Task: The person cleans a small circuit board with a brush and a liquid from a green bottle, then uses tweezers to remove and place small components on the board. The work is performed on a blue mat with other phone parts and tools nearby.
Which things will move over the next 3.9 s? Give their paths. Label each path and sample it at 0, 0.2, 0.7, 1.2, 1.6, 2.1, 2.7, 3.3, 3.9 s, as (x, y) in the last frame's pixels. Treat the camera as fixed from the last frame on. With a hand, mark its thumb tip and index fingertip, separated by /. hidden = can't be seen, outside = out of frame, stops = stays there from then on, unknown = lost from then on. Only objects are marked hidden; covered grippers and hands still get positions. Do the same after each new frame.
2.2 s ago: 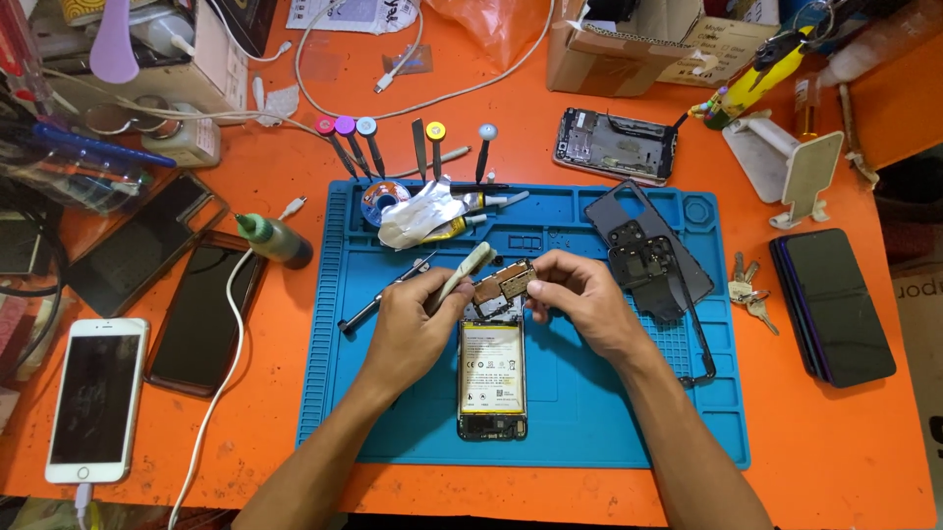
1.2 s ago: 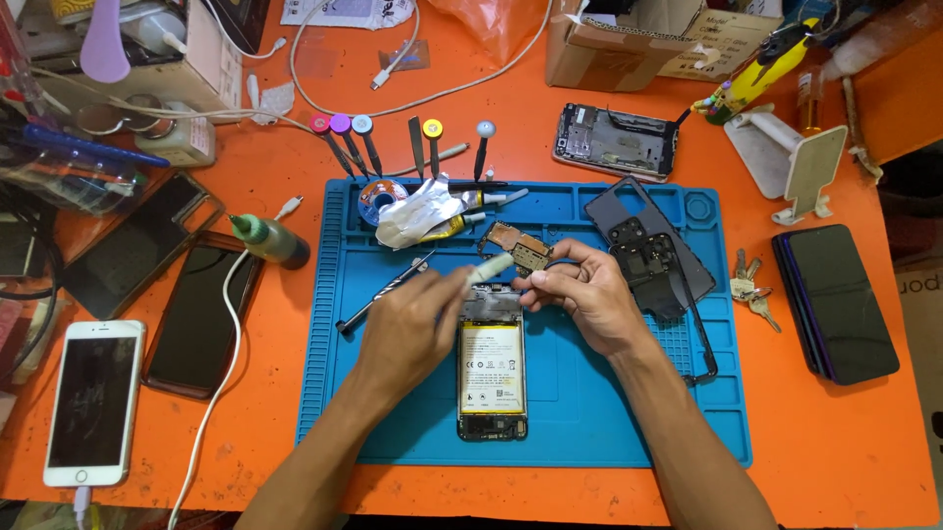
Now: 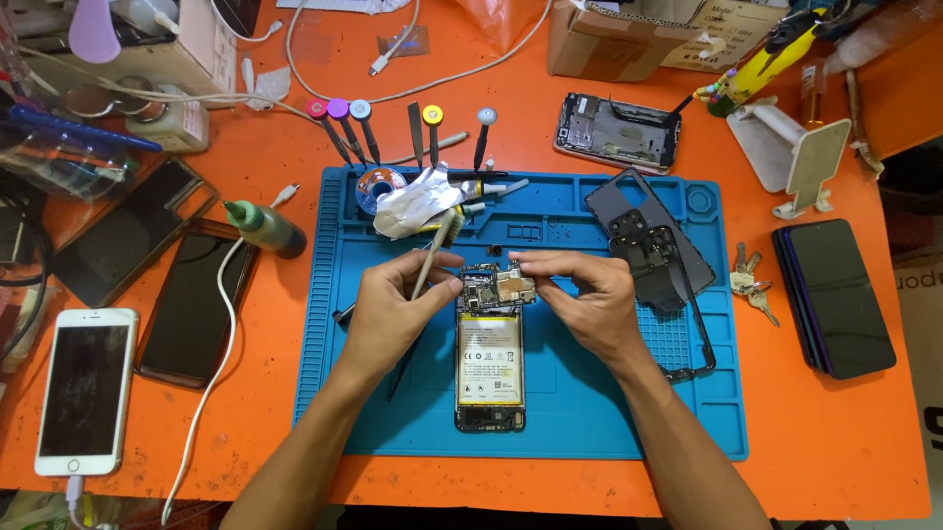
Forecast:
small circuit board: (497, 287) (494, 288) (503, 277) (545, 247) (536, 253) (537, 250) (528, 260) (517, 269) (518, 266)
white toothbrush: (426, 266) (425, 268) (432, 262) (358, 265) stops
left hand: (460, 282)/(464, 262) (455, 284)/(462, 268) (449, 272)/(449, 252) (370, 260)/(382, 251) (468, 280)/(479, 273) (492, 251)/(497, 247) (483, 262)/(489, 251) (472, 253)/(484, 234) (475, 255)/(482, 240)
right hand: (527, 273)/(517, 267) (533, 269)/(517, 255) (534, 268)/(525, 253) (581, 241)/(574, 229) (570, 247)/(562, 237) (574, 244)/(564, 234) (563, 250)/(553, 239) (549, 259)/(532, 237) (551, 255)/(533, 238)

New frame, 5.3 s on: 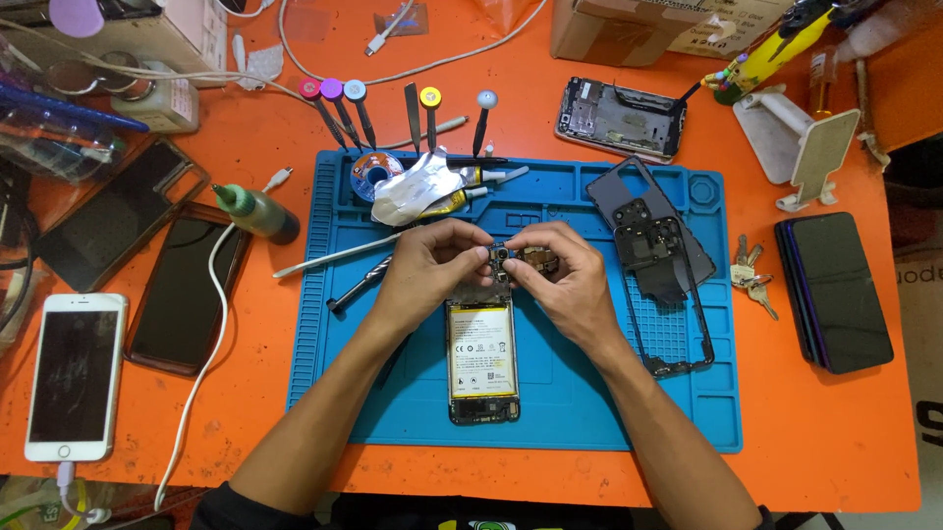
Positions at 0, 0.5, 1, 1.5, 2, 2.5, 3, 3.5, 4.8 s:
small circuit board: (522, 264) (520, 263) (519, 263) (519, 264) (520, 264) (522, 265) (522, 264) (521, 265) (536, 246)
left hand: (486, 254)/(495, 241) (490, 259)/(496, 244) (487, 262)/(497, 245) (491, 262)/(498, 249) (488, 259)/(501, 246) (489, 265)/(490, 246) (490, 264)/(495, 253) (491, 265)/(496, 256) (466, 243)/(477, 232)
right hand: (508, 263)/(506, 245) (510, 262)/(508, 246) (505, 267)/(505, 249) (503, 268)/(503, 252) (507, 264)/(503, 249) (509, 262)/(505, 248) (510, 261)/(506, 247) (509, 262)/(505, 246) (532, 246)/(529, 227)

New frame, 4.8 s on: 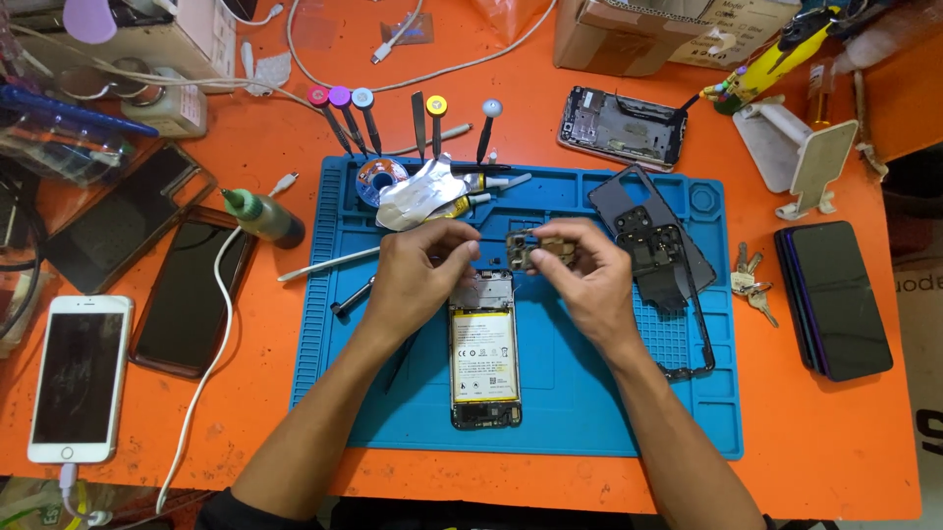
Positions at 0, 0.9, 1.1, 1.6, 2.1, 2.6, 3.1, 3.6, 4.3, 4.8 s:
small circuit board: (539, 252) (542, 249) (543, 249) (553, 243) (545, 247) (532, 256) (532, 255) (532, 253) (540, 252) (580, 230)
left hand: (470, 248)/(480, 237) (491, 261)/(496, 253) (489, 264)/(494, 255) (485, 259)/(492, 250) (490, 256)/(493, 235) (494, 261)/(484, 239) (494, 262)/(488, 248) (492, 257)/(502, 241) (509, 256)/(517, 239) (490, 258)/(492, 251)
right hand: (535, 252)/(532, 233) (543, 246)/(537, 230) (543, 244)/(538, 230) (557, 238)/(551, 224) (545, 246)/(539, 230) (525, 259)/(525, 244) (524, 256)/(527, 240) (527, 259)/(528, 236) (529, 258)/(531, 232) (576, 233)/(589, 201)

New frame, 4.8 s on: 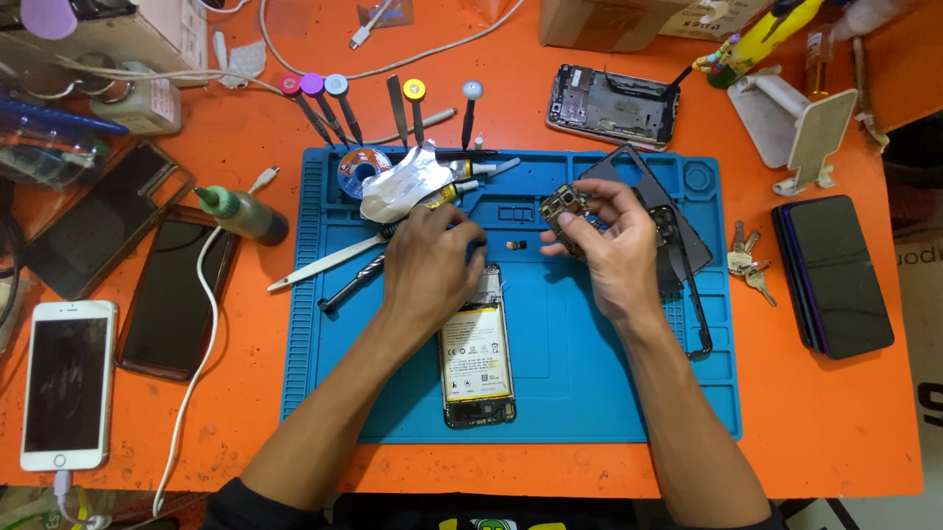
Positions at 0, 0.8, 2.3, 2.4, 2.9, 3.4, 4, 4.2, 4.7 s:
small circuit board: (570, 215) (578, 212) (571, 215) (571, 214) (595, 194) (583, 196) (537, 229) (532, 231) (529, 235)
open phone body with white battery: (474, 347) (474, 347) (474, 347) (474, 346) (469, 337) (402, 304) (484, 367) stops
left hand: (479, 247)/(481, 240) (486, 226)/(492, 217) (464, 282)/(464, 266) (470, 286)/(469, 266) (462, 274)/(466, 266) (383, 213)/(382, 199) (482, 292)/(481, 287) (479, 281)/(480, 275) (473, 251)/(480, 243)
right hand: (566, 218)/(579, 184) (583, 211)/(584, 177) (580, 212)/(582, 179) (588, 209)/(584, 179) (620, 198)/(618, 165) (606, 201)/(607, 166) (551, 230)/(548, 204) (547, 234)/(541, 208) (545, 235)/(537, 211)

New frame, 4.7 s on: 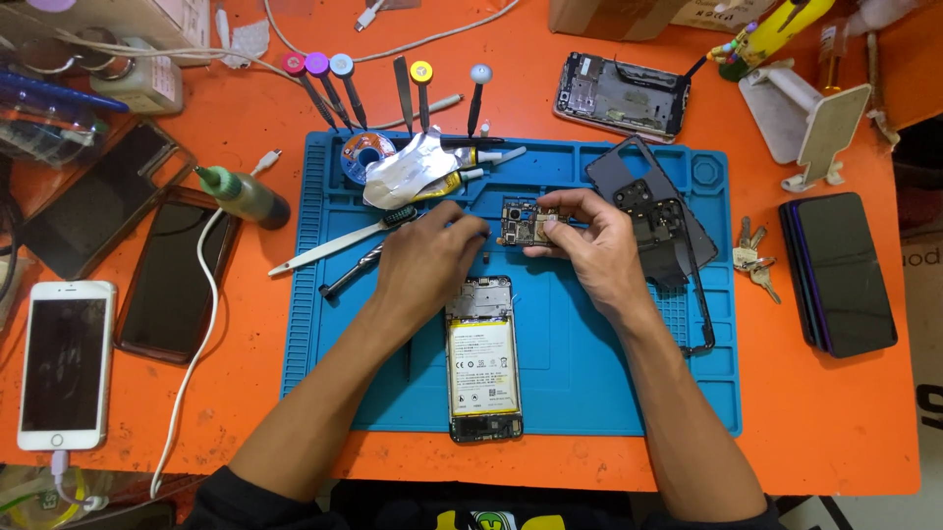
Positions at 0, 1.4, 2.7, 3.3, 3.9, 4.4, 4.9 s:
small circuit board: (532, 225) (521, 233) (520, 234) (517, 234) (524, 241) stops
left hand: (475, 240)/(482, 232) (474, 235)/(496, 223) (485, 240)/(492, 227) (490, 237)/(488, 220) (492, 243)/(498, 219) (492, 245)/(495, 220) (487, 244)/(485, 230)
right hand: (548, 225)/(541, 201) (526, 236)/(520, 208) (522, 235)/(521, 208) (515, 234)/(519, 206) (508, 239)/(516, 209) stops

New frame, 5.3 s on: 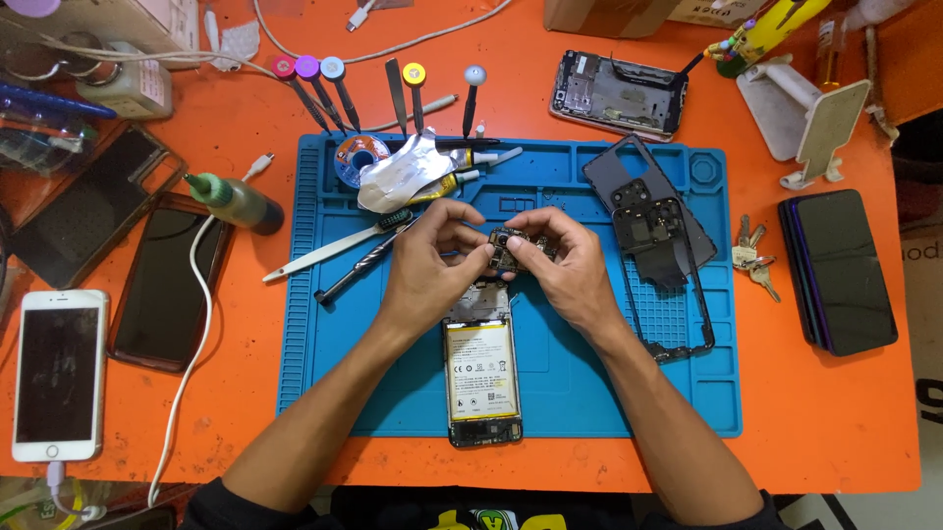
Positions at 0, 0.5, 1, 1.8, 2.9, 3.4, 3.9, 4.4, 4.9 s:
small circuit board: (520, 250) (522, 249) (546, 226) (528, 236) (520, 243) (521, 244) (520, 246) (520, 251) (518, 255)
left hand: (487, 251)/(483, 224) (487, 249)/(492, 253) (480, 267)/(486, 256) (479, 259)/(487, 254) (485, 261)/(490, 235) (484, 262)/(491, 236) (485, 268)/(491, 246) (486, 261)/(494, 249) (488, 263)/(488, 258)
right hand: (512, 242)/(509, 222) (506, 244)/(499, 223) (542, 228)/(541, 197) (522, 236)/(520, 204) (510, 244)/(512, 215) (509, 244)/(510, 215) (502, 257)/(505, 222) (504, 261)/(506, 229) (500, 266)/(501, 238)

